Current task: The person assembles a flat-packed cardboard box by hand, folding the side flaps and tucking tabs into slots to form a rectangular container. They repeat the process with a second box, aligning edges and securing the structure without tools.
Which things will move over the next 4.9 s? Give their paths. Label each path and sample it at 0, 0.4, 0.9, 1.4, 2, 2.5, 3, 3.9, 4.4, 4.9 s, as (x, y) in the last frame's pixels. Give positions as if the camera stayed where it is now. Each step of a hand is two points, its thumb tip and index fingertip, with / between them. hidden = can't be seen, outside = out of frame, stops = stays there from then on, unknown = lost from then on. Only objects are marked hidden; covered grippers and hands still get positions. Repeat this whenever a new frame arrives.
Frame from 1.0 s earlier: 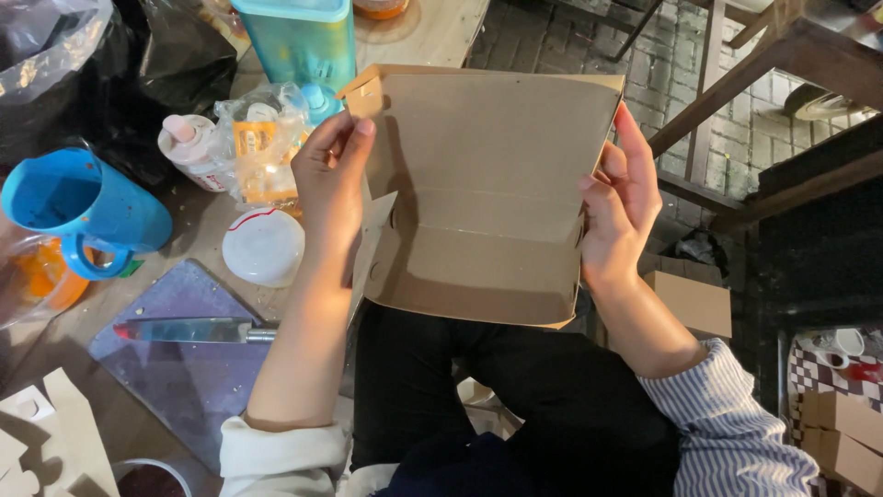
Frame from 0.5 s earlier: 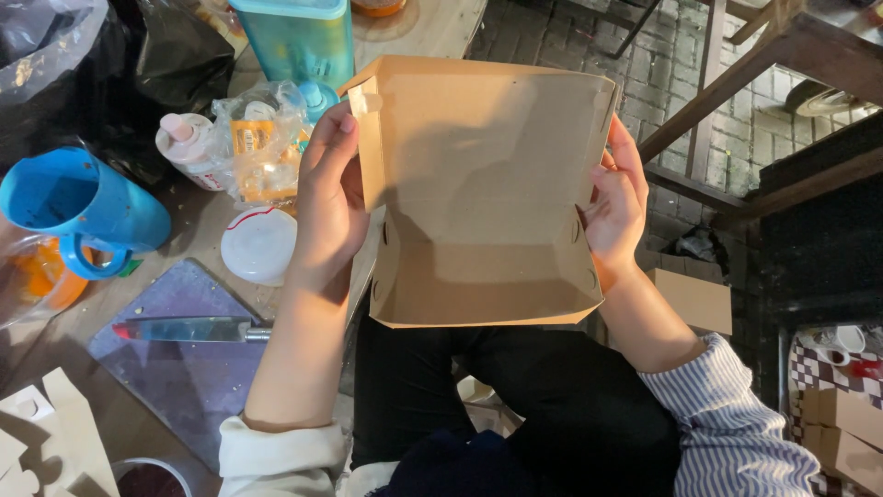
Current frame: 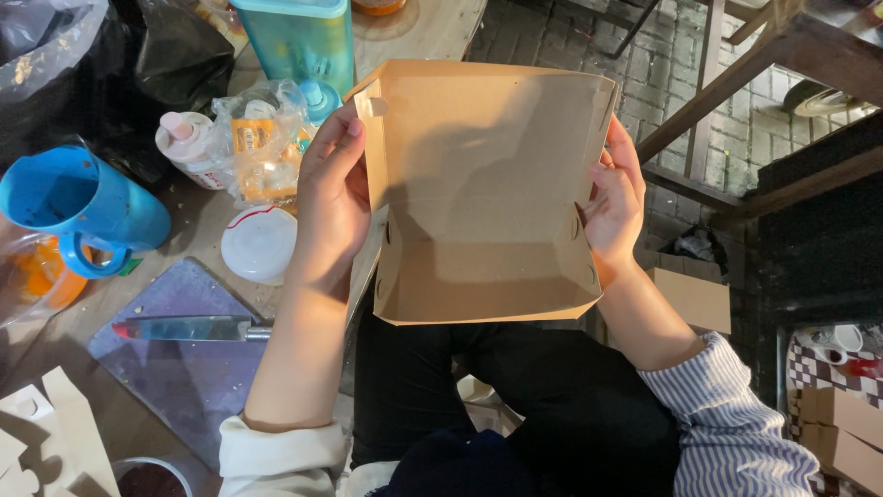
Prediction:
brown cardboard box with hinged lid: (486, 196) (464, 202) (488, 251) (505, 253) (516, 240) (517, 243) (518, 241) (519, 248) stops
left hand: (360, 120)/(379, 106) (372, 129)/(389, 116) (490, 196)/(497, 178) (474, 193)/(494, 186) (498, 208)/(499, 186) (503, 213)/(496, 193) (501, 212)/(498, 194) (494, 209)/(496, 189) (494, 206)/(499, 187) (499, 211)/(500, 188)
right hand: (592, 172)/(594, 110) (571, 163)/(623, 100) (535, 192)/(538, 132) (524, 190)/(525, 181) (527, 187)/(533, 178) (529, 189)/(568, 160) (532, 193)/(576, 144) (524, 196)/(571, 142) stops

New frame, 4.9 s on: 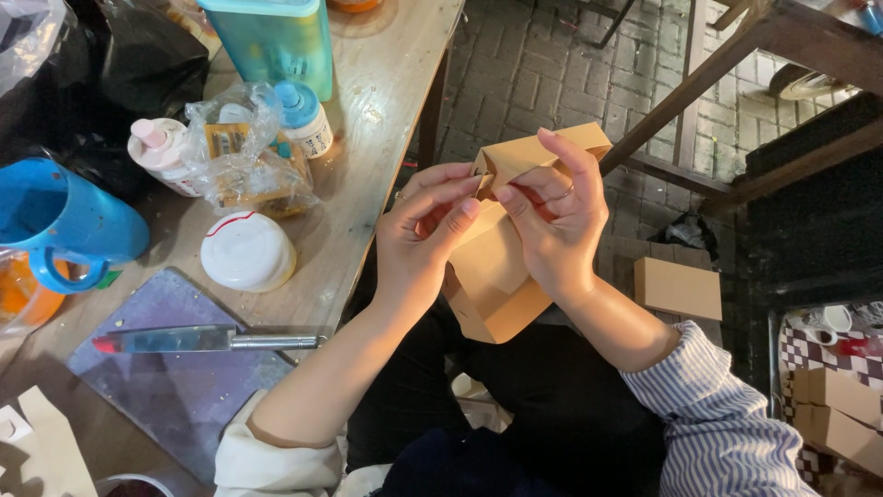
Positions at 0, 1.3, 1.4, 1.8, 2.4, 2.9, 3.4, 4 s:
brown cardboard box with hinged lid: (498, 242) (500, 246) (501, 247) (500, 245) (488, 259) (488, 250) (504, 257) (511, 266)
left hand: (479, 204)/(480, 181) (487, 212)/(483, 192) (486, 211)/(481, 193) (479, 218)/(482, 204) (464, 211)/(457, 203) (458, 205)/(449, 206) (463, 219)/(466, 217) (492, 221)/(479, 165)
right hand: (507, 189)/(549, 134) (499, 192)/(563, 125) (500, 193)/(564, 127) (500, 194)/(557, 136) (484, 205)/(539, 151) (493, 212)/(539, 158) (491, 215)/(571, 133) (495, 210)/(549, 134)

